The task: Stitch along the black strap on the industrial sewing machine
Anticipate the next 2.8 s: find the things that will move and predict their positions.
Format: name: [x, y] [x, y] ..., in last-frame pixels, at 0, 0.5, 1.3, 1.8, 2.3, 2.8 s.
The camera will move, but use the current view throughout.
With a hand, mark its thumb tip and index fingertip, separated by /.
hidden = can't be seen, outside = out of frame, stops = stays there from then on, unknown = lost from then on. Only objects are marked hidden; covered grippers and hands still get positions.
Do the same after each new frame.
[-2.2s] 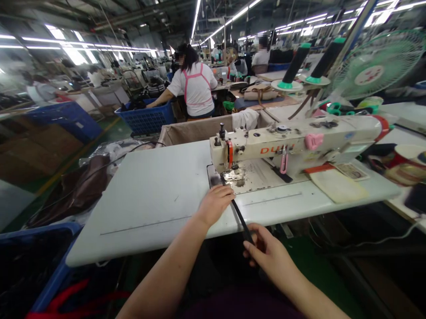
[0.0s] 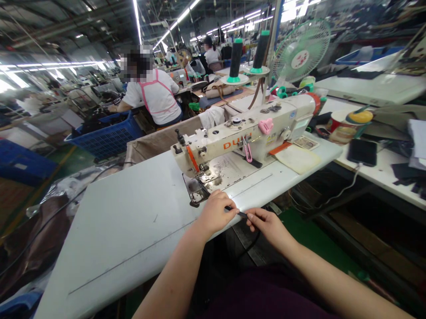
black strap: [242, 214] [241, 213] [221, 216] [222, 220] [221, 221] [219, 216]
left hand: [238, 209]/[235, 211] [229, 205]/[233, 210] [209, 199]/[210, 192] [208, 200]/[210, 193] [209, 201]/[211, 195] [208, 199]/[210, 191]
right hand: [244, 212]/[244, 218] [246, 212]/[245, 218] [230, 237]/[230, 245] [227, 243]/[231, 260] [225, 247]/[232, 268] [226, 246]/[235, 265]

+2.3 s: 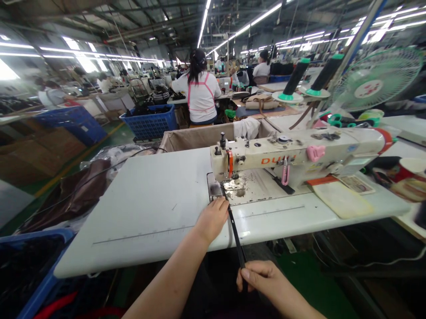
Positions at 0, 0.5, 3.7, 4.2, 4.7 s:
black strap: [236, 236] [235, 230] [233, 217] [235, 216] [237, 230]

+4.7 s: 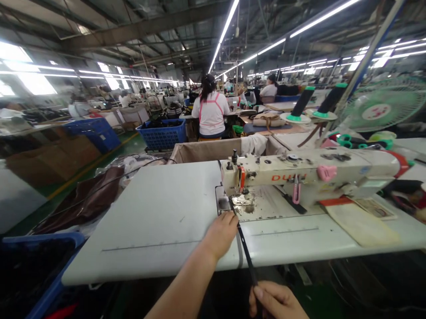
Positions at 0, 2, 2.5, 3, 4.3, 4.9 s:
black strap: [246, 250] [242, 237] [245, 243] [244, 244] [243, 241] [243, 245]

